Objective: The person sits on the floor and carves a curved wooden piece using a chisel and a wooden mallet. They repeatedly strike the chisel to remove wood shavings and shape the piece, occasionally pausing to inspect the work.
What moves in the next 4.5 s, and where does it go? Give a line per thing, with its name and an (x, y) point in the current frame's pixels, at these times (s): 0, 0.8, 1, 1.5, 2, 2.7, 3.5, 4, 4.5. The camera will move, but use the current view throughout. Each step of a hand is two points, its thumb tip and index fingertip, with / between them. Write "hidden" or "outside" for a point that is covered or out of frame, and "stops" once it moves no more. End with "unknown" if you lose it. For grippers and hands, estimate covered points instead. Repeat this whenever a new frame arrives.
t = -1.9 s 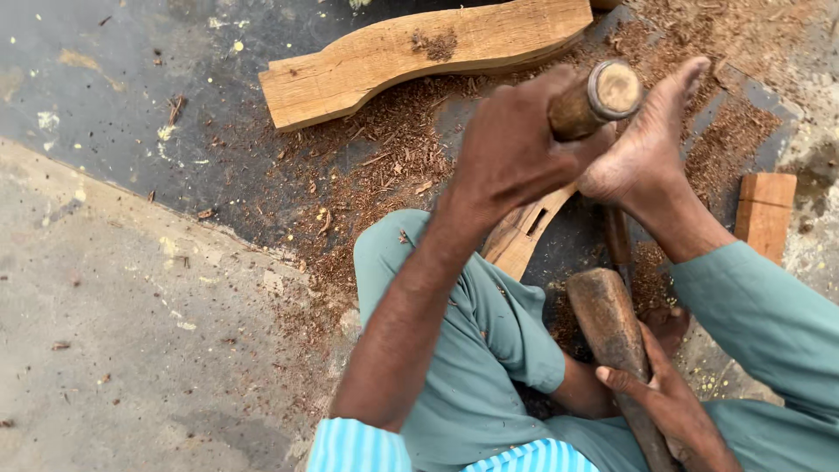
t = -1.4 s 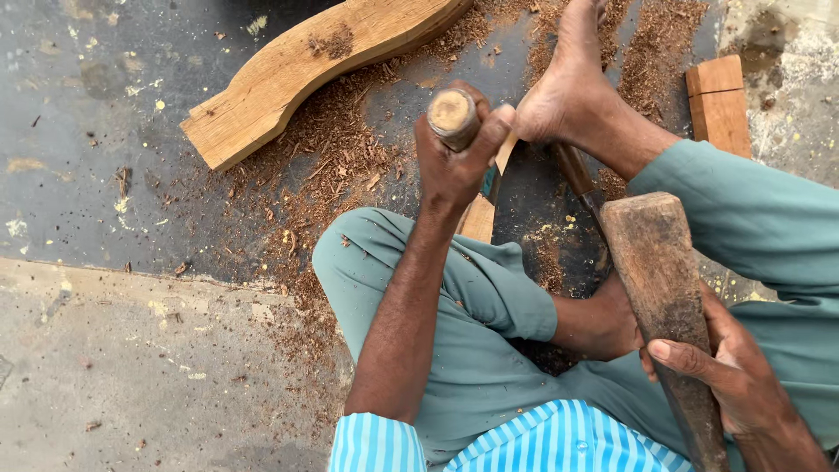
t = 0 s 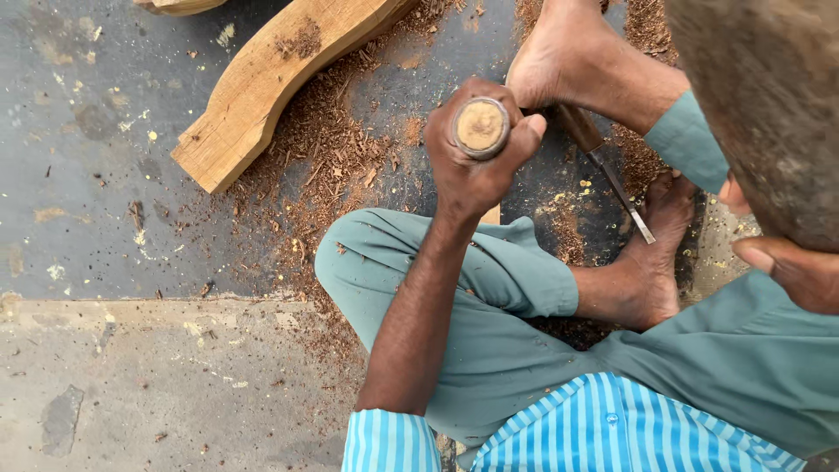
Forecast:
wooden mallet: (767, 125) (568, 59) (594, 59) (693, 107) (736, 53) (754, 24) (733, 120) (661, 140) (732, 119)
wide chisel with blue blade: (481, 134) hidden hidden hidden (506, 111) (487, 122) (465, 133) (485, 108) (500, 89)
left hand: (535, 108)/(515, 104) (522, 130)/(513, 105) (558, 133)/(533, 90) (566, 134)/(536, 73) (571, 103)/(551, 94) (553, 140)/(532, 107) (547, 105)/(523, 108) (551, 177)/(529, 118) (533, 94)/(529, 77)
right hand: (731, 271)/(713, 184) (645, 153)/(570, 20) (663, 157)/(582, 27) (675, 185)/(654, 37) (649, 163)/(599, 37) (637, 159)/(624, 21) (743, 202)/(800, 57) (693, 201)/(627, 106) (677, 212)/(718, 27)

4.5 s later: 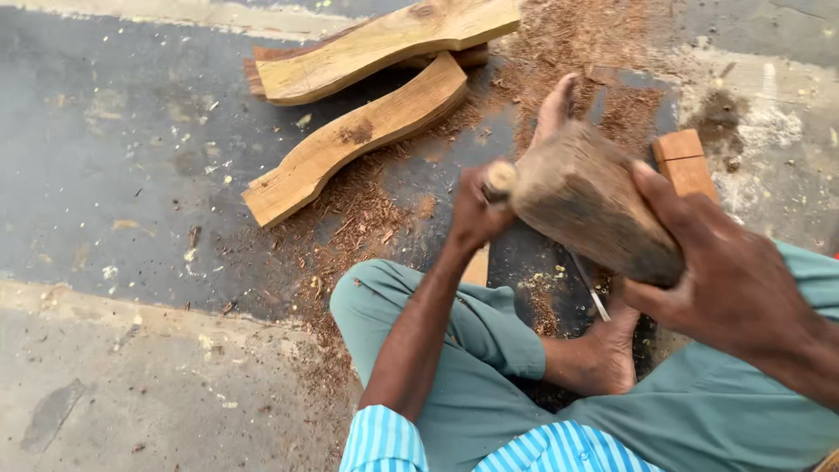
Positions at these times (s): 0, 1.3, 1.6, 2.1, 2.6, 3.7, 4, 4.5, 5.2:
wooden mallet: (606, 210) (608, 288) (541, 317) (541, 317) (565, 304) (660, 248) (635, 264) (734, 190) (657, 247)
wide chisel with blue blade: (494, 186) (480, 242) (378, 226) stops
narrow chisel with wooden handle: (583, 275) hidden (572, 248) (532, 230) (474, 198) (489, 154) (480, 180) (500, 211) (508, 173)
left hand: (522, 196)/(520, 184) (514, 233)/(499, 232) (453, 189)/(430, 173) (539, 186)/(526, 179) (523, 196)/(505, 203) (520, 162)/(492, 129) (525, 162)/(502, 161) (527, 207)/(517, 198) (536, 164)/(523, 144)
right hand: (622, 292)/(638, 167) (599, 321)/(608, 247) (581, 292)/(597, 269) (606, 299)/(601, 261) (578, 352)/(596, 298) (662, 296)/(710, 207) (650, 312)/(690, 228) (639, 278)/(675, 191) (653, 276)/(700, 195)

